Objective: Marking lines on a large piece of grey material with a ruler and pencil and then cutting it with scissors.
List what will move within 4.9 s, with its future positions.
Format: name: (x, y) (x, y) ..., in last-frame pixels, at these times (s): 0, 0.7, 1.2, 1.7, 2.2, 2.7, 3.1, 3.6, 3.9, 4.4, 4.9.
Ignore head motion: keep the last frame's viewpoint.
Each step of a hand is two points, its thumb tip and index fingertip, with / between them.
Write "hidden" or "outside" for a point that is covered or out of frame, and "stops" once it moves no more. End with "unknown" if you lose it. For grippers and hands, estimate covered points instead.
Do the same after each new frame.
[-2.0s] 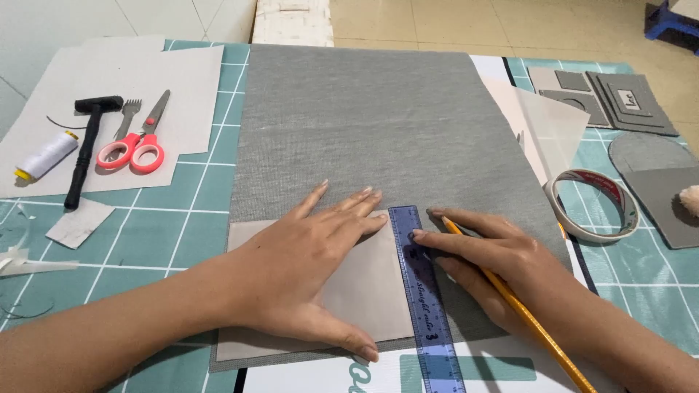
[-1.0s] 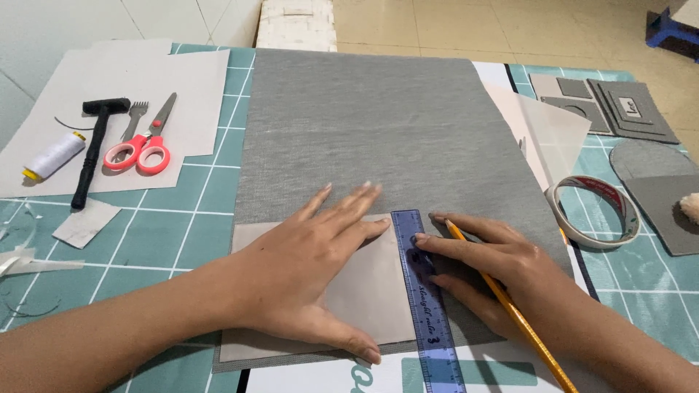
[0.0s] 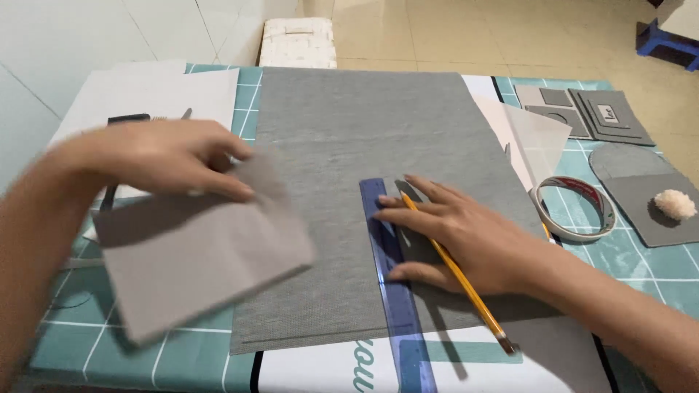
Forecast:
blue transparent ruler: (395, 278) (380, 262) (383, 252) stops
orange pencil: (457, 273) (508, 198) (546, 207) (518, 221) (511, 256) stops
light grey rectangular template: (202, 249) (170, 228) stops
left hand: (255, 191)/(260, 205) (399, 346)/(381, 206) (396, 315)/(386, 205) (395, 339)/(386, 207) (394, 338)/(385, 205) (394, 337)/(385, 205) stops
right hand: (393, 279)/(374, 216) (446, 143)/(407, 156) (441, 185)/(445, 224) (410, 243)/(457, 266) (405, 290)/(454, 292) (409, 294)/(455, 290) (410, 296)/(454, 290) stops

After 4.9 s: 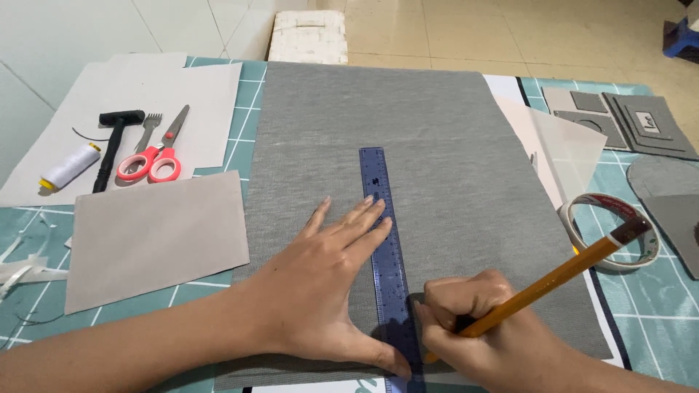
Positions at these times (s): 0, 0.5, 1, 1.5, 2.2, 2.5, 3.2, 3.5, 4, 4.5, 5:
orange pencil: (536, 288) (538, 288) (538, 287) (539, 287) (530, 288) (523, 288) (523, 288) (524, 288) (490, 190) (453, 106) (455, 111)
right hand: (425, 324)/(475, 321) (422, 323)/(473, 322) (425, 325)/(474, 327) (427, 325)/(473, 326) (423, 324)/(471, 323) (416, 320)/(467, 322) (419, 320)/(467, 324) (420, 323)/(468, 325) (409, 228)/(436, 241) (399, 140)/(418, 154) (395, 122)/(421, 141)

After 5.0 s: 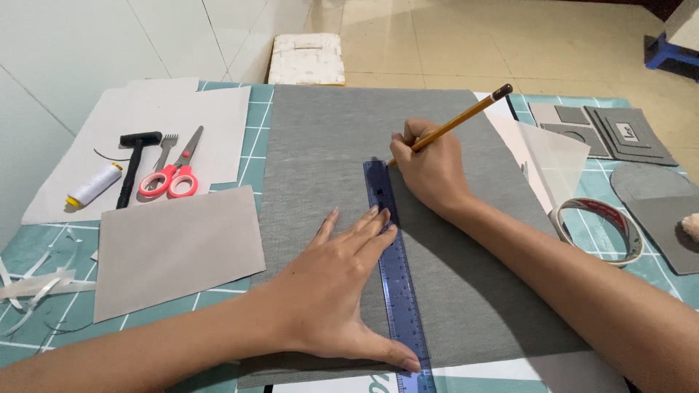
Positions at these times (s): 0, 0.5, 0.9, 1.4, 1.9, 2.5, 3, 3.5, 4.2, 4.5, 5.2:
blue transparent ruler: (396, 276) (399, 278) (399, 275) (398, 275) (398, 276) (398, 276) (400, 282) (399, 283) (330, 279) (333, 296) (333, 296)
orange pencil: (450, 126) (451, 126) (451, 126) (463, 126) (455, 127) (475, 168) (533, 272) (513, 275) (621, 312) (669, 357) outside
left hand: (412, 372)/(397, 225) (412, 372)/(397, 225) (413, 371)/(396, 224) (412, 372)/(395, 223) (412, 370)/(397, 223) (414, 372)/(395, 226) (413, 371)/(397, 224) (414, 372)/(397, 224) (317, 298)/(358, 230) (297, 169)/(289, 125) (276, 144)/(267, 156)
right hand: (396, 137)/(420, 153) (391, 131)/(416, 154) (390, 131)/(418, 152) (401, 125)/(418, 150) (397, 134)/(415, 155) (406, 182)/(430, 196) (430, 293)/(462, 314) (427, 311)/(457, 333) (546, 283)/(521, 328) (598, 308)/(530, 349) (618, 301)/(572, 319)

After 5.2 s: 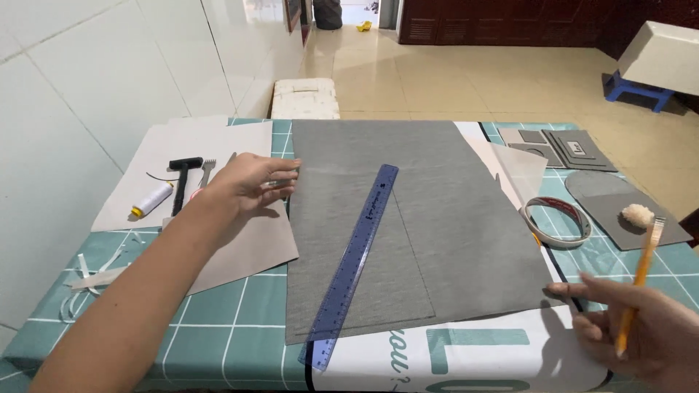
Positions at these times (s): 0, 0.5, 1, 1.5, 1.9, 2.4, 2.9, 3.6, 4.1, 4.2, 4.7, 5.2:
blue transparent ruler: (357, 254) (357, 254) (357, 254) (357, 254) (357, 254) (507, 265) (346, 269) (381, 244) (386, 239) stops
orange pencil: (639, 288) (650, 284) (607, 208) (626, 172) (585, 144) (572, 115) (589, 117) (507, 130) (502, 174) stops
large grey sheet of material: (405, 213) (415, 217) (417, 226) (426, 228) (438, 226) (443, 218) (437, 218) stops
left hand: (303, 162)/(293, 174) (323, 194)/(296, 191) (318, 212)/(298, 220) (331, 256)/(322, 278) (366, 295)/(354, 331) (467, 251)/(468, 212) (386, 244)/(402, 202) (386, 254)/(414, 191) (387, 258)/(417, 191) (387, 258)/(417, 190) (386, 262)/(416, 189) (383, 267)/(417, 189)
right hand: (577, 275)/(546, 296) (587, 268)/(574, 290) (585, 228)/(590, 256) (590, 178)/(607, 198) (557, 150)/(579, 177) (571, 121)/(584, 133) (587, 133)/(601, 151) (494, 113)/(481, 160) (437, 168)/(444, 187) (439, 170)/(448, 192) stops

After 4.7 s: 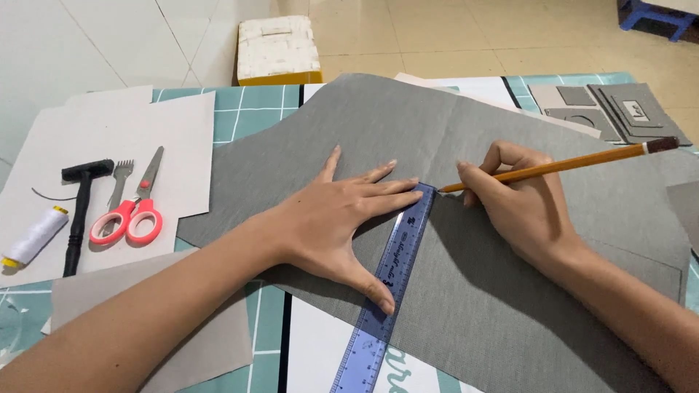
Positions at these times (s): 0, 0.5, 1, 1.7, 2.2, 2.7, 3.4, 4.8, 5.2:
blue transparent ruler: (388, 289) (388, 290) (389, 291) (390, 295) (389, 295) (388, 296) (392, 294) (329, 312) (322, 294)
orange pencil: (558, 166) (558, 168) (557, 169) (558, 169) (557, 173) (559, 210) (541, 285) (541, 111) (591, 82)
large grey sheet of material: (446, 218) (446, 218) (446, 218) (446, 218) (446, 218) (446, 218) (446, 218) (452, 206) (469, 208)
left hand: (385, 310)/(424, 189) (383, 315)/(425, 190) (384, 315)/(425, 191) (384, 318)/(426, 191) (384, 317)/(426, 191) (383, 318)/(425, 191) (384, 315)/(424, 191) (331, 301)/(263, 207) (314, 268)/(277, 177)
right hand: (460, 163)/(475, 198) (460, 164)/(475, 196) (457, 165)/(474, 199) (456, 167)/(473, 197) (456, 168)/(477, 198) (449, 192)/(471, 219) (421, 292)/(465, 298) (502, 112)/(528, 100) (536, 102)/(552, 119)

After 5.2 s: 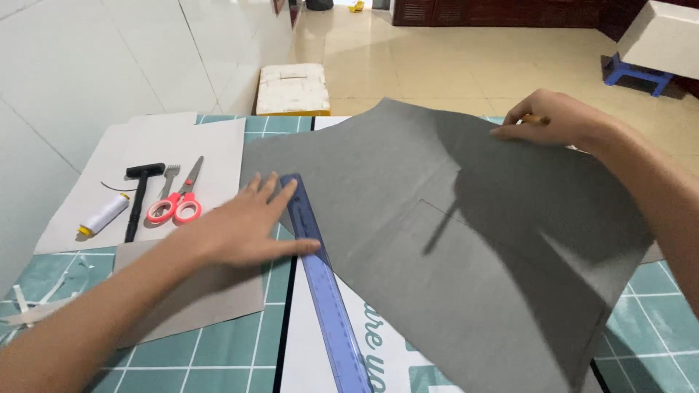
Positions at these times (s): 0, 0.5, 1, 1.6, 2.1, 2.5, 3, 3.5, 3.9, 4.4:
blue transparent ruler: (321, 279) (355, 202) (348, 314) (309, 296) (306, 307) (309, 304) stops
orange pencil: (530, 119) (605, 154) (497, 156) (525, 150) (437, 159) (397, 194) (393, 192) stops
large grey sheet of material: (448, 218) (453, 228) (420, 245) (455, 227) (442, 225) stops
left hand: (317, 245)/(293, 179) (344, 168)/(322, 132) (356, 299)/(351, 208) (312, 286)/(316, 192) (308, 316)/(313, 209) (310, 314)/(313, 206) (307, 316)/(311, 204) (309, 315)/(313, 204) (307, 321)/(314, 206) (308, 321)/(314, 206)
right hand: (491, 132)/(506, 146) (537, 161)/(543, 177) (482, 162)/(494, 172) (528, 143)/(533, 144) (384, 140)/(382, 169) (342, 189)/(350, 199) (332, 184)/(344, 205) stops

